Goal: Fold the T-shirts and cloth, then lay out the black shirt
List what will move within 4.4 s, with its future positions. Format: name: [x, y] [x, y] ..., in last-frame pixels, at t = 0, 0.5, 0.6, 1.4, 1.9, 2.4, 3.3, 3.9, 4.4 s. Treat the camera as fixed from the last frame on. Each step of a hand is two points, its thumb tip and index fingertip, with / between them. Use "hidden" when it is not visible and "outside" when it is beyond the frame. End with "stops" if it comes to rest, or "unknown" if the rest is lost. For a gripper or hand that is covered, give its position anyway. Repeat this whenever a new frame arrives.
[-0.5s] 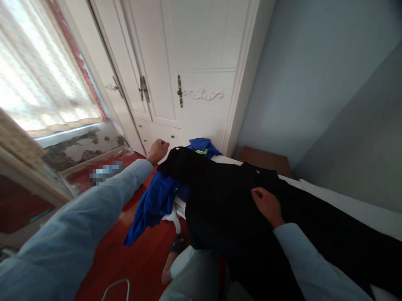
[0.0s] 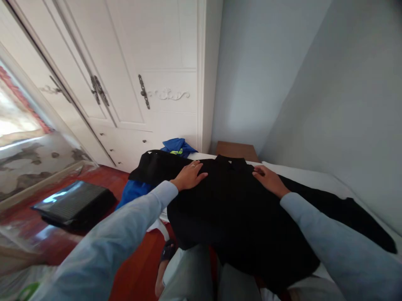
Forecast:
left hand: [207, 173]/[204, 164] [203, 171]/[199, 163] [206, 168]/[202, 160] [217, 166]/[215, 159] [224, 174]/[222, 166] [225, 174]/[223, 167] [233, 177]/[227, 168] unknown
right hand: [253, 173]/[251, 169] [273, 178]/[274, 173] [267, 174]/[266, 169] [248, 167]/[248, 162] [230, 184]/[227, 175] [235, 251]/[223, 221] [235, 229]/[232, 228] [237, 184]/[232, 180] [230, 167]/[232, 161]

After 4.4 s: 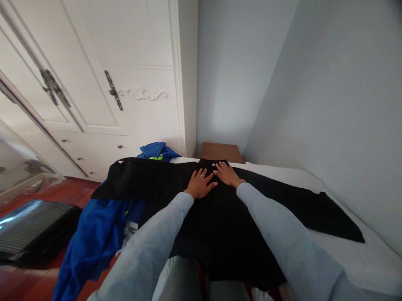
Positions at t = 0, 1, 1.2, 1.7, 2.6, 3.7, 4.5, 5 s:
left hand: [217, 184]/[213, 174] [216, 230]/[218, 210] [216, 233]/[217, 213] [213, 232]/[215, 210] [181, 279]/[186, 270] [199, 250]/[199, 242] [251, 232]/[245, 215] [242, 230]/[239, 209]
right hand: [214, 171]/[216, 165] [214, 170]/[216, 164] [212, 173]/[216, 164] [250, 259]/[230, 239] [222, 271]/[216, 261] [346, 216]/[344, 207] [318, 180]/[323, 182] [236, 194]/[234, 185]

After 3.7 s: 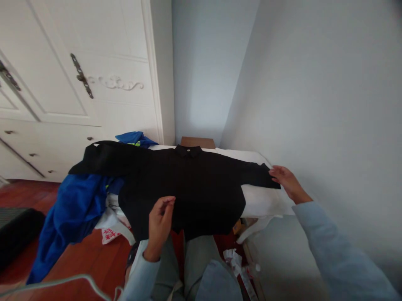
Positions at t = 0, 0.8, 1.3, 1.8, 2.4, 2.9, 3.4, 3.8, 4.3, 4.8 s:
left hand: [171, 201]/[173, 198] [212, 190]/[210, 181] [206, 190]/[205, 177] [209, 189]/[208, 182] [198, 170]/[194, 164] [198, 171]/[192, 165] [190, 170]/[190, 164] [195, 167]/[190, 163] [190, 166]/[191, 164] [205, 180]/[202, 170]
right hand: [269, 172]/[270, 168] [257, 152]/[260, 153] [202, 166]/[201, 160] [216, 167]/[214, 159] [215, 161]/[216, 156] [211, 162]/[210, 155] [196, 166]/[191, 164] [192, 162]/[190, 162] [203, 158]/[201, 156] [217, 182]/[213, 173]

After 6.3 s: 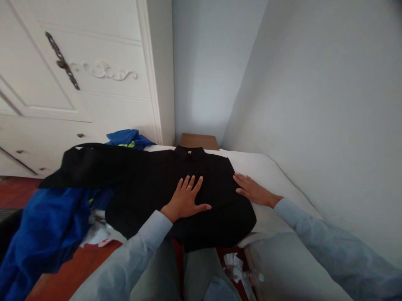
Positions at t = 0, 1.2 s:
black long-sleeved shirt: [186, 191] [180, 198]
left hand: [210, 208]/[201, 178] [58, 154]/[63, 157]
right hand: [235, 191]/[230, 177] [162, 212]/[159, 205]

